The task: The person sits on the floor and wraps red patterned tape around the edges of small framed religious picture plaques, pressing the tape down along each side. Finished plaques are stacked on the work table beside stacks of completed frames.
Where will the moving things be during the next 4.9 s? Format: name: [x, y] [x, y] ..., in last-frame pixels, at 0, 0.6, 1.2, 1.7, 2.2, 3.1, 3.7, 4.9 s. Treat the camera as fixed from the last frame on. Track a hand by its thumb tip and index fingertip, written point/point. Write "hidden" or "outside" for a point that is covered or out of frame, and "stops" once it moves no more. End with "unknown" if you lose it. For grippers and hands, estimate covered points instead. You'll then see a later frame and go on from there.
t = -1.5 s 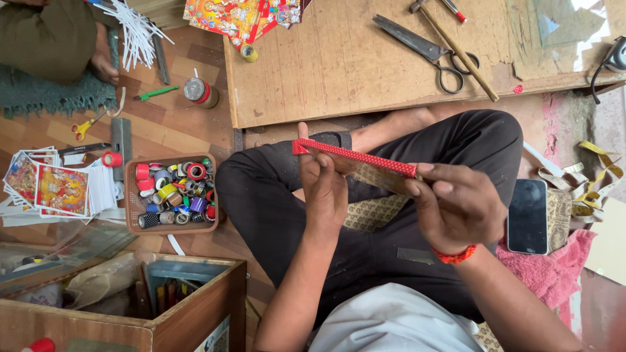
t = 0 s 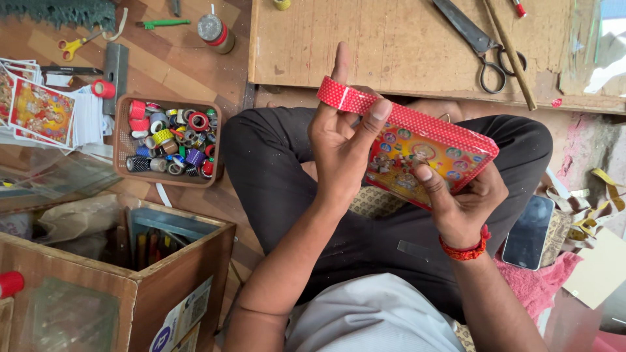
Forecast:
red-edged religious picture plaque: [421, 156] [357, 207] [348, 223] [360, 174] [385, 128] [397, 132] [389, 125] [376, 121]
red patterned tape roll: [337, 95] [317, 149] [321, 168] [312, 128] [338, 82] [337, 89] [338, 85] [335, 80]
small flat metal blade: [415, 250] [415, 250] [415, 250] [415, 250] [415, 250] [415, 253] [446, 121] [425, 115]
left hand: [385, 108]/[343, 55] [347, 158]/[321, 115] [347, 183]/[328, 142] [350, 145]/[315, 97] [378, 95]/[336, 50] [378, 103]/[333, 57] [377, 95]/[338, 52] [373, 92]/[336, 52]
right hand: [423, 166]/[444, 146] [410, 188]/[396, 185] [375, 217]/[361, 175] [382, 178]/[391, 119] [400, 127]/[388, 101] [430, 267]/[429, 244] [437, 117]/[457, 118] [404, 107]/[422, 117]

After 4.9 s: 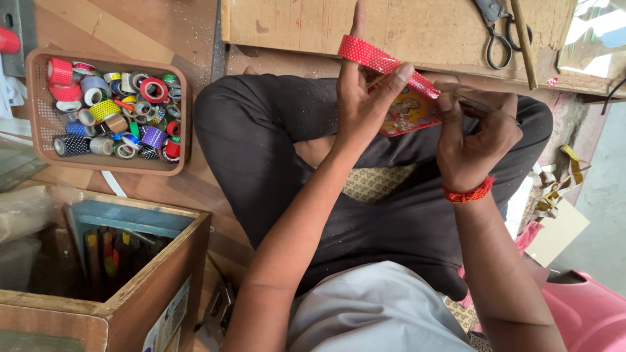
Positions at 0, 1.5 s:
red-edged religious picture plaque: [407, 106] [415, 118]
red patterned tape roll: [357, 51] [353, 74]
small flat metal blade: [466, 101] [442, 243]
left hand: [409, 70]/[359, 11] [402, 95]/[352, 31]
right hand: [446, 91]/[468, 104] [430, 138]/[432, 114]

